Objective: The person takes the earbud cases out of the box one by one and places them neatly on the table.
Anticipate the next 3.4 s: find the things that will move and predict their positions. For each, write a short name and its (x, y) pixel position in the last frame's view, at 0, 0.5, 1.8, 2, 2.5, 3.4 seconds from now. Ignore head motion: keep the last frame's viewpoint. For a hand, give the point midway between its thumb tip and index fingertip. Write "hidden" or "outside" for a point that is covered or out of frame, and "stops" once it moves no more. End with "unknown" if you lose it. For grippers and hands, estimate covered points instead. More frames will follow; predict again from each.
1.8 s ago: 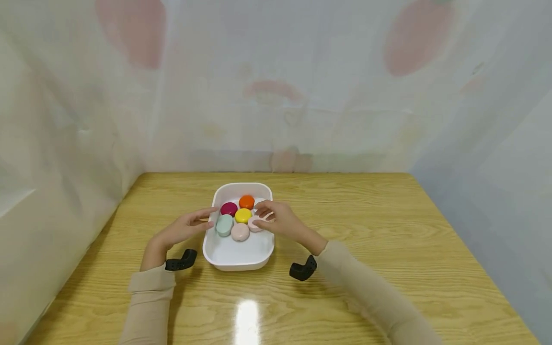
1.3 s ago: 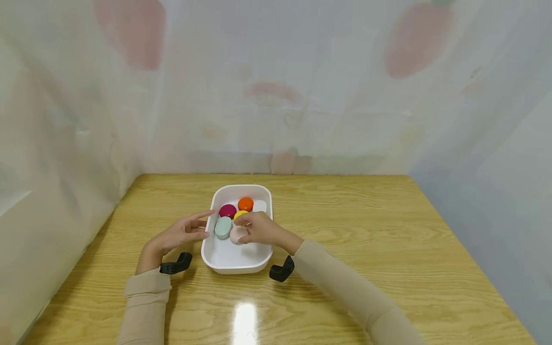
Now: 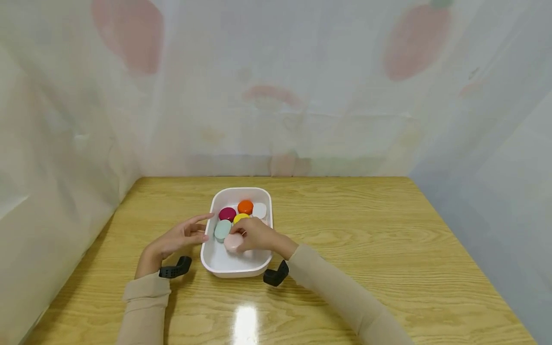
round pale pink earbud case: (233, 242) (261, 218) (285, 209) stops
right hand: (230, 245) (259, 219) (284, 210) (284, 209) (274, 201) (235, 219)

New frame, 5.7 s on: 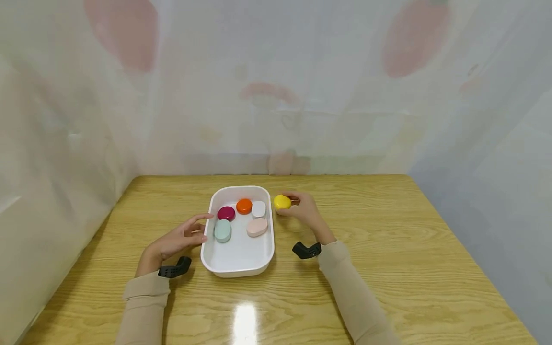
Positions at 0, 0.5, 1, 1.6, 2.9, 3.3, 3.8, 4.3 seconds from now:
round yellow earbud case: (282, 202) (301, 204) (305, 206) stops
right hand: (277, 202) (299, 204) (304, 206) (302, 202) (225, 209) (222, 212) (223, 217) (223, 217)

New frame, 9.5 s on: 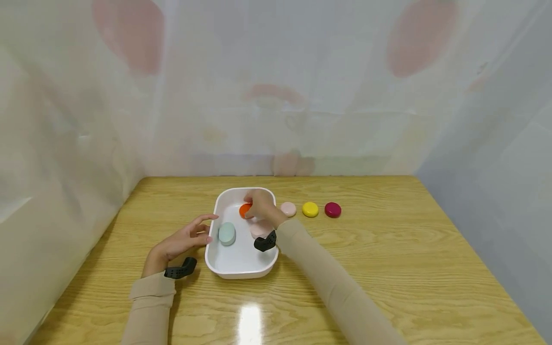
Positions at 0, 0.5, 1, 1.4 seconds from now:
round orange earbud case: (246, 211) (244, 212) (244, 202) (260, 202)
right hand: (244, 210) (242, 215) (240, 204) (257, 203)

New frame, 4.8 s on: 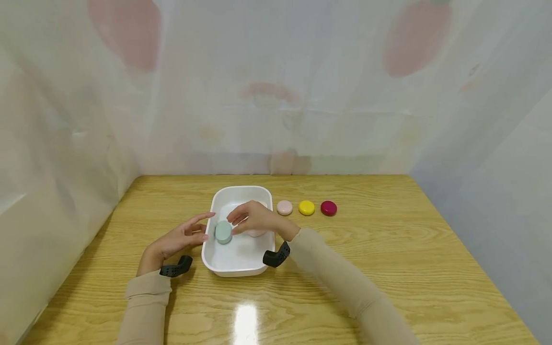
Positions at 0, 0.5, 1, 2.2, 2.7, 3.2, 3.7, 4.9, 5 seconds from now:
oval mint green earbud case: (223, 232) (223, 232) (223, 234) (223, 229) (234, 217) (266, 209) (294, 216) (307, 224) (307, 225)
right hand: (228, 228) (223, 230) (223, 231) (222, 231) (233, 219) (265, 212) (294, 217) (307, 228) (307, 228)

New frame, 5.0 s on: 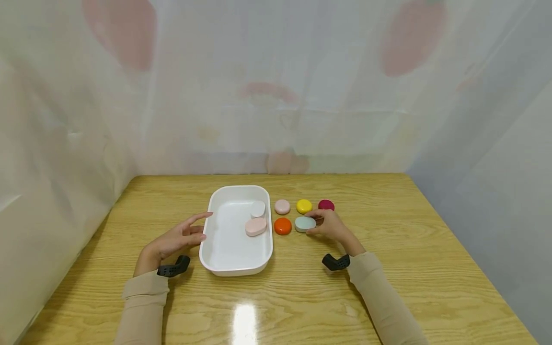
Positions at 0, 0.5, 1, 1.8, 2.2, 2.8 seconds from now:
oval pale pink earbud case: (256, 226) (256, 226) (256, 226) (254, 227) (253, 229) (247, 235)
right hand: (305, 226) (301, 216) (270, 214) (248, 227) (246, 230) (242, 236)

